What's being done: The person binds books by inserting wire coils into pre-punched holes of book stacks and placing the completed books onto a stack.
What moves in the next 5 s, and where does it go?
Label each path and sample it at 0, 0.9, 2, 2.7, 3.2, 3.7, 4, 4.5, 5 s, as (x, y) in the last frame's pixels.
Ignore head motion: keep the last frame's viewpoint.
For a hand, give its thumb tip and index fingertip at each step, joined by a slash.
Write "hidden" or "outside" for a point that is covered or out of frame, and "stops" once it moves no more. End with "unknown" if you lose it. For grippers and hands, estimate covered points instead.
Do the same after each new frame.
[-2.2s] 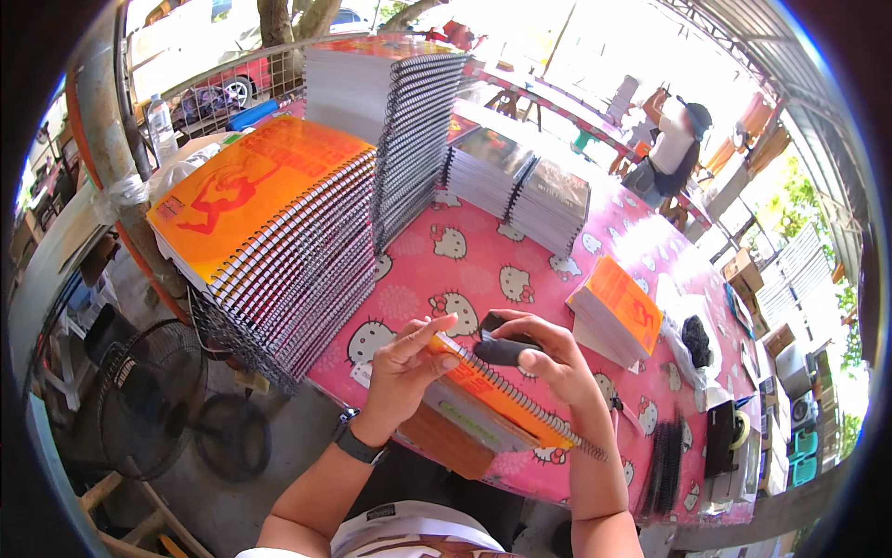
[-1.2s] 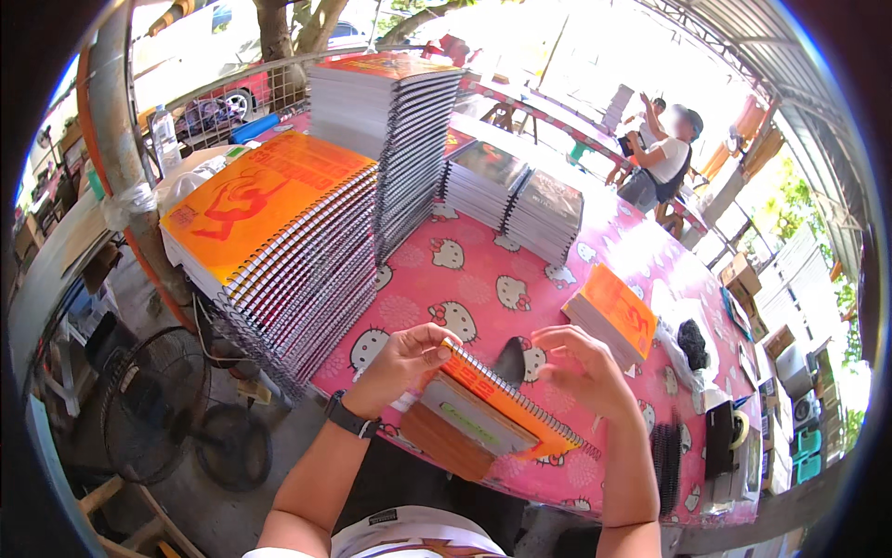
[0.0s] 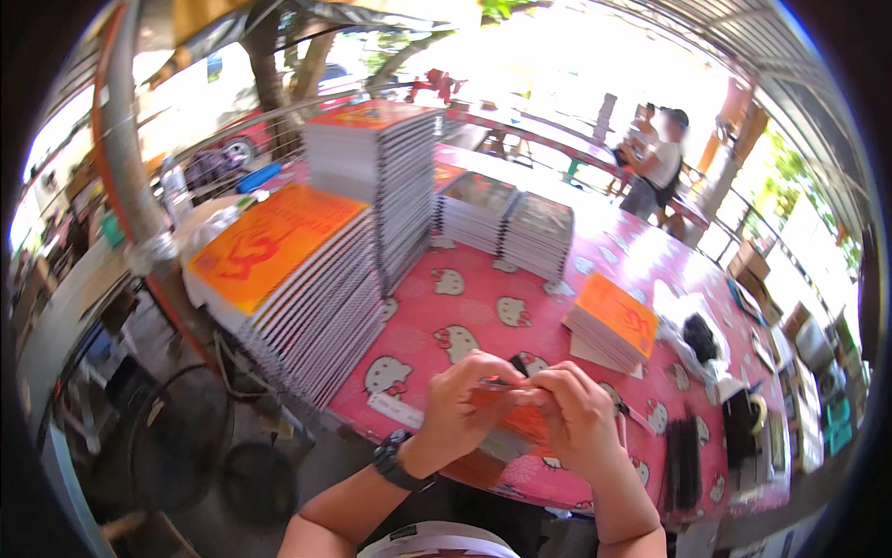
orange spiral-bound gymnastics book: (519, 416) (221, 215) (287, 228) (270, 237) stops
left hand: (515, 393)/(508, 377) (183, 211)/(159, 195) (222, 236)/(233, 230) (199, 245)/(178, 220) (388, 481)/(405, 482) (429, 485)/(448, 479) (537, 478)/(531, 460) (474, 418)/(491, 387) (493, 433)/(513, 402)
right hand: (520, 402)/(527, 391) (387, 135)/(394, 111) (378, 182)/(367, 182) (428, 182)/(422, 177) (511, 238)/(507, 231) (556, 277)/(554, 269) (573, 292)/(571, 285) (624, 351)/(622, 345) (603, 350)/(610, 333)

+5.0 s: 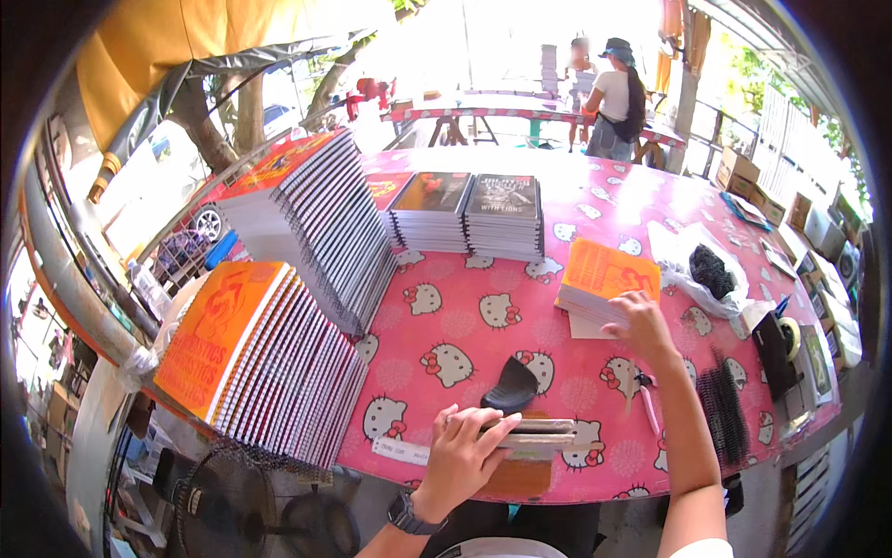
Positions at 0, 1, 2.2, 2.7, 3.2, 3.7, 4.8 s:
orange spiral-bound gymnastics book: (610, 272) (500, 415) (545, 400) (458, 416) (472, 419) (469, 421) (453, 373)
left hand: (503, 451)/(514, 418) (421, 392)/(418, 362) (469, 396)/(462, 375) (396, 391)/(399, 376) (392, 379)/(406, 375) (383, 377)/(400, 368) (569, 413)/(551, 406)
right hand: (608, 324)/(612, 303) (529, 471)/(523, 462) (577, 429)/(584, 405) (590, 430)/(594, 404) (697, 399)/(706, 390) (704, 396)/(711, 383) unknown

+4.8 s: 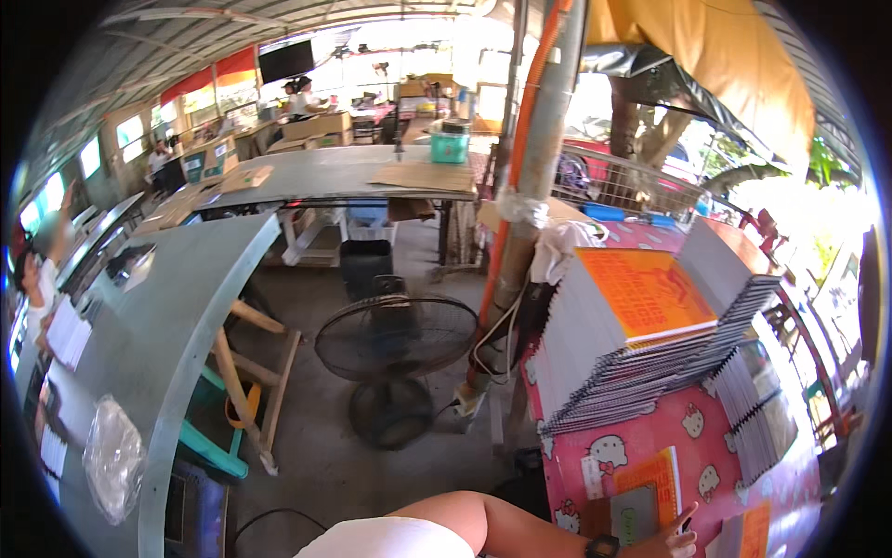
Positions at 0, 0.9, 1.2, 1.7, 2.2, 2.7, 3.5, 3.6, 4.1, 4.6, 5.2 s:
orange spiral-bound gymnastics book: (652, 483) (654, 489) (664, 509) (666, 514) (664, 511) (658, 501) (659, 500) (659, 499) (659, 498) (654, 499) (661, 515)
black rubber coil-spinning tool: (656, 520) (656, 520) (656, 520) (656, 520) (656, 520) (652, 519) outside outside outside outside (674, 557)
left hand: outside outside outside outside outside outside outside outside outside outside/(654, 546) outside/(673, 540)

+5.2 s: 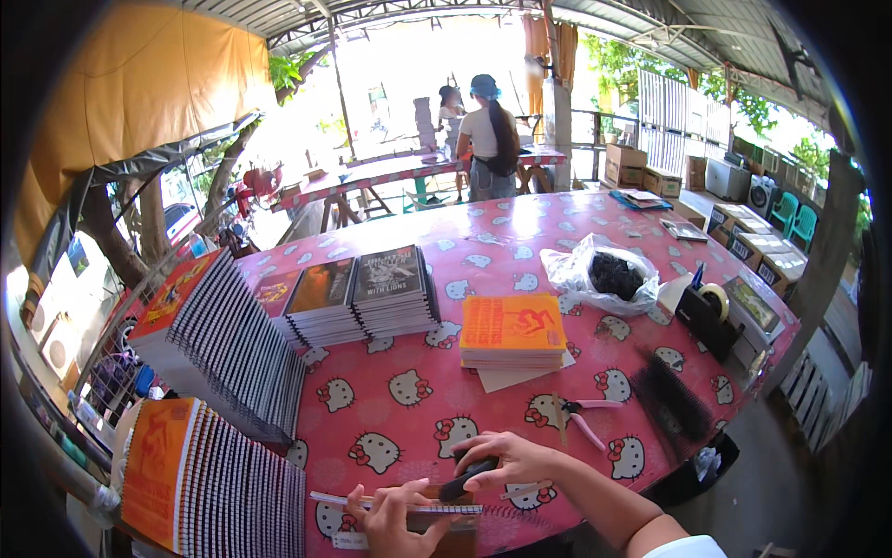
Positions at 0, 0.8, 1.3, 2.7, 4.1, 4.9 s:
orange spiral-bound gymnastics book: (394, 508) (400, 508) (400, 509) (397, 512) (422, 503) (411, 531)
black rubber coil-spinning tool: (468, 474) (472, 478) (457, 496) (408, 492) (363, 481) hidden
black spiral binding coil: (495, 512) (505, 496) (511, 499) (466, 503) (424, 498) hidden
left hand: (457, 513)/(434, 493) (427, 508)/(416, 502) (427, 513)/(400, 502) (353, 510)/(309, 482) (344, 497)/(334, 477) (409, 526)/(392, 513)
right hand: (483, 493)/(460, 485) (487, 483)/(450, 480) (463, 490)/(443, 481) (413, 485)/(396, 484) (379, 475)/(370, 468) (402, 540)/(416, 512)

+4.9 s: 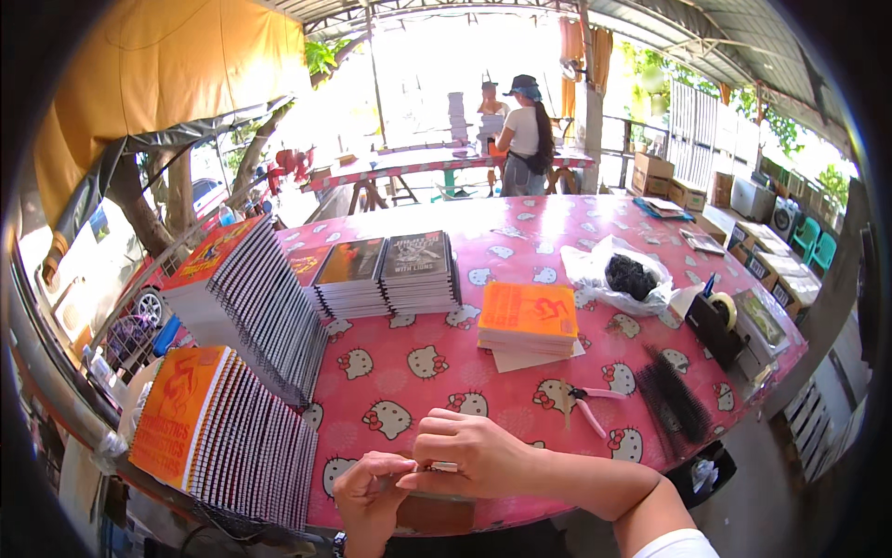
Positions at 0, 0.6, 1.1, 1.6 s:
orange spiral-bound gymnastics book: (418, 481) (433, 453) (150, 402) (189, 406)
black spiral binding coil: hidden hidden (207, 426) (229, 412)
left hand: (417, 478)/(403, 465) (405, 458)/(363, 423) (100, 419)/(102, 415) (122, 435)/(140, 425)
right hand: (410, 487)/(426, 462) (469, 421)/(474, 403) (202, 298)/(209, 294) (235, 330)/(231, 330)

